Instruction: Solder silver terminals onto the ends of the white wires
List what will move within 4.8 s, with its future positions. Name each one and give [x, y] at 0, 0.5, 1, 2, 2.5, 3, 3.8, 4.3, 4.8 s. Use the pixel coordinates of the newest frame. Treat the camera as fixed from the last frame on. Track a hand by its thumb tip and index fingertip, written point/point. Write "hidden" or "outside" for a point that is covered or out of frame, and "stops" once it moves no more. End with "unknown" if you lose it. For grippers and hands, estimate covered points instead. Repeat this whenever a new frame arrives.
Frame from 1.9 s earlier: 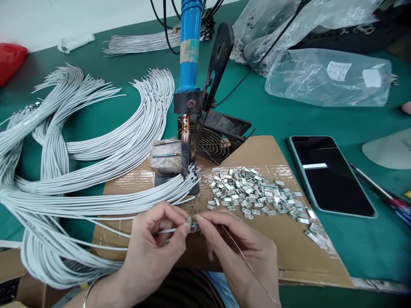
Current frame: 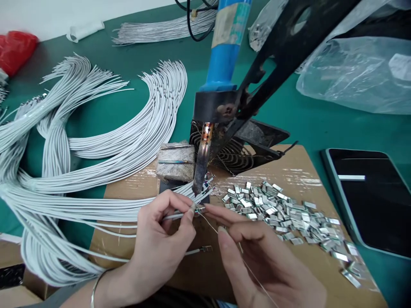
thin solder wire: [240, 257] [237, 244] stops
white wire: [173, 216] [172, 206] [171, 201] [170, 202] [169, 202] stops
silver terminal: [200, 208] [197, 200] stops
left hand: [193, 212]/[191, 218] [190, 198]/[188, 206] [188, 193]/[187, 202] [188, 195]/[187, 202] [187, 195]/[187, 203] [190, 196]/[189, 203] [186, 196]/[185, 203] [190, 199]/[187, 205] [190, 200]/[187, 205]
right hand: [217, 230]/[223, 246] [214, 216]/[220, 230] [215, 212]/[220, 228] [218, 207]/[224, 229] [213, 208]/[218, 226] [212, 212]/[217, 226] [209, 213]/[216, 227] [210, 211]/[216, 223] [209, 208]/[215, 224]

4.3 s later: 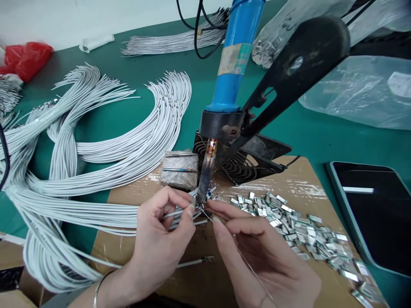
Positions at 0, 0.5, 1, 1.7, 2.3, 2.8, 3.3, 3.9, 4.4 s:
thin solder wire: [243, 258] [244, 258] [243, 259] [244, 259] [243, 259] [244, 261] outside outside outside
white wire: [174, 213] [174, 214] [173, 213] [174, 214] [174, 214] [174, 216] [171, 271] [175, 277] [175, 277]
white wire: hidden hidden hidden hidden hidden hidden hidden [130, 238] [178, 266]
silver terminal: [202, 205] [202, 206] [201, 206] [203, 207] [201, 207] [202, 208] [207, 261] [207, 264] hidden
silver terminal: hidden hidden hidden hidden hidden hidden [256, 264] [256, 264] [247, 265]
left hand: [194, 208]/[191, 214] [194, 209]/[191, 214] [190, 203]/[190, 212] [193, 205]/[192, 215] [193, 205]/[192, 214] [195, 206]/[192, 215] [190, 255]/[194, 265] [132, 241]/[140, 244] [209, 271]/[204, 282]
right hand: [213, 221]/[220, 234] [213, 218]/[219, 235] [210, 223]/[217, 233] [213, 222]/[218, 234] [211, 221]/[213, 230] [212, 222]/[216, 233] [337, 265]/[278, 235] [300, 262]/[267, 248] [252, 264]/[254, 265]

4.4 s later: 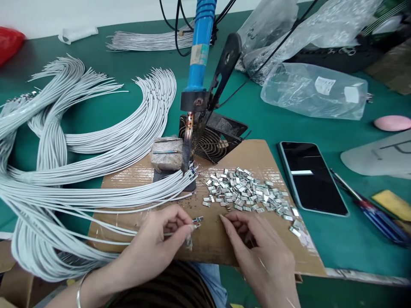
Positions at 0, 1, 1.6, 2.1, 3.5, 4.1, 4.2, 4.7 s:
thin solder wire: [260, 261] [235, 248] [222, 237] [224, 241] [227, 244] [217, 246] [216, 246] [234, 239]
white wire: [170, 226] [171, 224] [167, 230] [166, 220] [167, 218] [167, 222] [167, 221] [166, 214]
silver terminal: [222, 217] [196, 224] [194, 222] [188, 218] [189, 220] [189, 219] [188, 218] [197, 216]
left hand: [194, 223]/[191, 235] [179, 220]/[183, 228] [189, 219]/[184, 229] [192, 210]/[179, 227] [186, 214]/[179, 226] [186, 212]/[179, 227] [186, 212]/[181, 224] [178, 208]/[173, 221]
right hand: [226, 217]/[228, 220] [200, 212]/[193, 217] [203, 218]/[201, 220] [190, 218]/[186, 210] [192, 221]/[187, 217] [191, 226]/[186, 220] [188, 228]/[184, 222] [200, 211]/[197, 214]

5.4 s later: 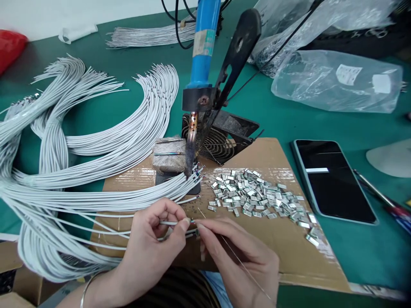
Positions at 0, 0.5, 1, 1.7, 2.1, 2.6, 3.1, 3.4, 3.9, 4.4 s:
thin solder wire: [236, 255] [233, 252] [238, 247] [236, 247] [230, 252] [218, 228] [224, 217] [228, 216] stops
white wire: [169, 223] [167, 221] [169, 226] [170, 224] [168, 213] [167, 198] [166, 189] [165, 187] stops
silver terminal: [195, 222] [204, 222] [196, 219] [195, 219] [194, 210] [191, 191] [189, 182] [190, 180] stops
left hand: [186, 216]/[185, 226] [186, 214]/[182, 224] [188, 219]/[187, 228] [190, 218]/[189, 228] [187, 206]/[185, 214] [183, 191]/[181, 198] [183, 182]/[181, 188] [184, 179]/[181, 186] stops
right hand: [198, 226]/[192, 221] [210, 228]/[208, 225] [201, 218]/[199, 215] [200, 221]/[195, 214] [218, 216]/[210, 216] [202, 208]/[205, 216] [203, 197]/[208, 208] [204, 193]/[209, 205] [203, 188]/[208, 203] [203, 189]/[209, 203]

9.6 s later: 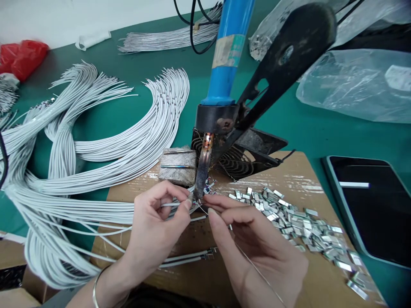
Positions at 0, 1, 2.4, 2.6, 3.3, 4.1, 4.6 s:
thin solder wire: [243, 253] [243, 254] [240, 251] [240, 251] [242, 253] [256, 286] [257, 300]
white wire: [170, 204] [171, 206] [171, 205] [170, 205] [171, 205] [173, 248] [169, 265]
silver terminal: [198, 200] [199, 201] [200, 202] [200, 201] [200, 202] [206, 236] [205, 247]
left hand: [193, 202]/[189, 206] [192, 203]/[189, 209] [193, 200]/[191, 211] [192, 200]/[190, 210] [193, 201]/[190, 210] [195, 235]/[190, 246] [196, 251]/[189, 263]
right hand: [211, 211]/[217, 228] [209, 213]/[215, 227] [210, 213]/[214, 227] [210, 212]/[212, 223] [209, 210]/[211, 224] [217, 228]/[211, 240] [216, 237]/[213, 252]

